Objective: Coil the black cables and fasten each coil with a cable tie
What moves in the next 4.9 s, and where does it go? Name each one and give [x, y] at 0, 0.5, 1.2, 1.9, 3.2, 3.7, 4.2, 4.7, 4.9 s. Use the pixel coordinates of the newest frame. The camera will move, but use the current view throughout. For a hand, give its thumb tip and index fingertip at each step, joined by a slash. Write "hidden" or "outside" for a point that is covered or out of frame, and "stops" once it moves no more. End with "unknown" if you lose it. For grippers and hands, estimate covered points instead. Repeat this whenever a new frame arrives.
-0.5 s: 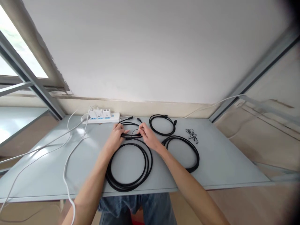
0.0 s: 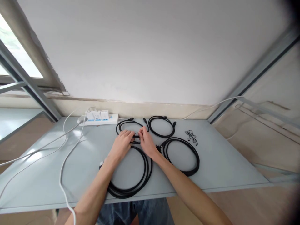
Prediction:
left hand: [129, 140]/[134, 139] [124, 141]/[132, 132] [128, 136]/[131, 130] [125, 140]/[132, 132] [140, 146]/[137, 144] [141, 145]/[137, 145] [142, 140]/[139, 138] [140, 137]/[138, 141] [137, 136]/[136, 141]

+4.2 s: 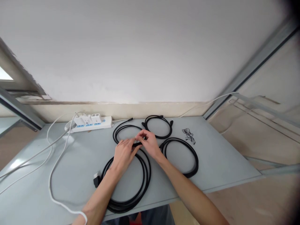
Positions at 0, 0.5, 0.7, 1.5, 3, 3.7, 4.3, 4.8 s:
black twist tie: [136, 140] [135, 142] [132, 142] [138, 139] [138, 144] [140, 145] [136, 146] [137, 147]
left hand: [139, 145]/[136, 143] [137, 142]/[135, 146] [134, 142]/[133, 146] [137, 144]/[137, 142] [138, 148]/[138, 146] [139, 149]/[140, 146] [138, 147]/[136, 150] [136, 147]/[135, 151]
right hand: [135, 135]/[137, 139] [136, 135]/[134, 141] [132, 142]/[133, 141] [138, 138]/[138, 139] [142, 144]/[143, 147] [140, 146]/[146, 148] [142, 147]/[137, 150] [139, 152]/[142, 155]

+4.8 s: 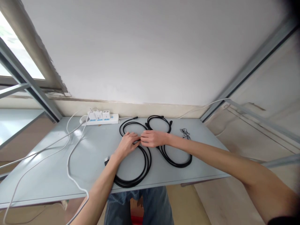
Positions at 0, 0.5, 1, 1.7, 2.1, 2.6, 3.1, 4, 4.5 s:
right hand: [143, 142]/[144, 146] [142, 139]/[141, 141] [141, 138]/[142, 135] [144, 138]/[138, 137] [143, 141]/[140, 143] [142, 141]/[138, 142] [142, 137]/[144, 130] [143, 141]/[139, 141] [142, 135]/[138, 133]

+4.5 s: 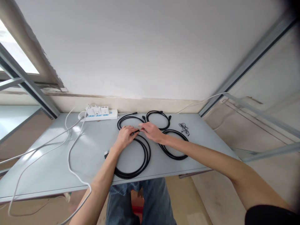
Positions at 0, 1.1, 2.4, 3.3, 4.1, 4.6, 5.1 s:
black twist tie: [139, 129] [136, 132] hidden [120, 118] hidden hidden hidden
right hand: [141, 130]/[138, 128] [142, 133]/[137, 135] [152, 136]/[152, 130] [146, 115]/[149, 123] [138, 123]/[139, 129] [164, 128]/[162, 131] [189, 131]/[190, 134]

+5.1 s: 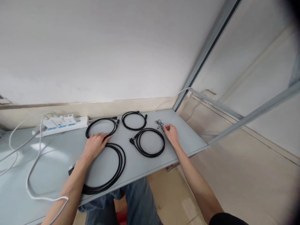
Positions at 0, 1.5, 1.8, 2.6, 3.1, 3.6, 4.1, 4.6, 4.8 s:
black twist tie: [163, 128] [107, 131] [107, 131] [110, 133] [109, 132] [108, 136] stops
left hand: [110, 137]/[106, 139] [107, 137]/[108, 137] [109, 137]/[108, 138] [110, 137]/[109, 138] [108, 135]/[109, 135] [104, 132]/[105, 133] stops
right hand: [164, 127]/[165, 129] [109, 129]/[108, 132] [109, 128]/[108, 131] [113, 131]/[111, 133] [115, 131]/[111, 134] [109, 137]/[106, 132] [108, 135]/[106, 132] stops

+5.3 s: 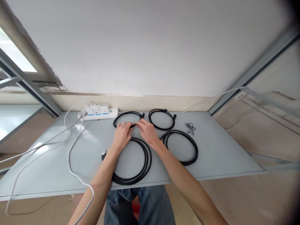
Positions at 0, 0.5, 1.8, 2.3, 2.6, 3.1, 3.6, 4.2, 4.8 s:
right hand: [137, 125]/[133, 124] [138, 123]/[138, 125] [135, 125]/[135, 126] [137, 126]/[130, 127] [136, 126]/[133, 128] [137, 125]/[140, 122] [141, 119]/[140, 120] [138, 125]/[131, 123] [140, 129]/[133, 132]

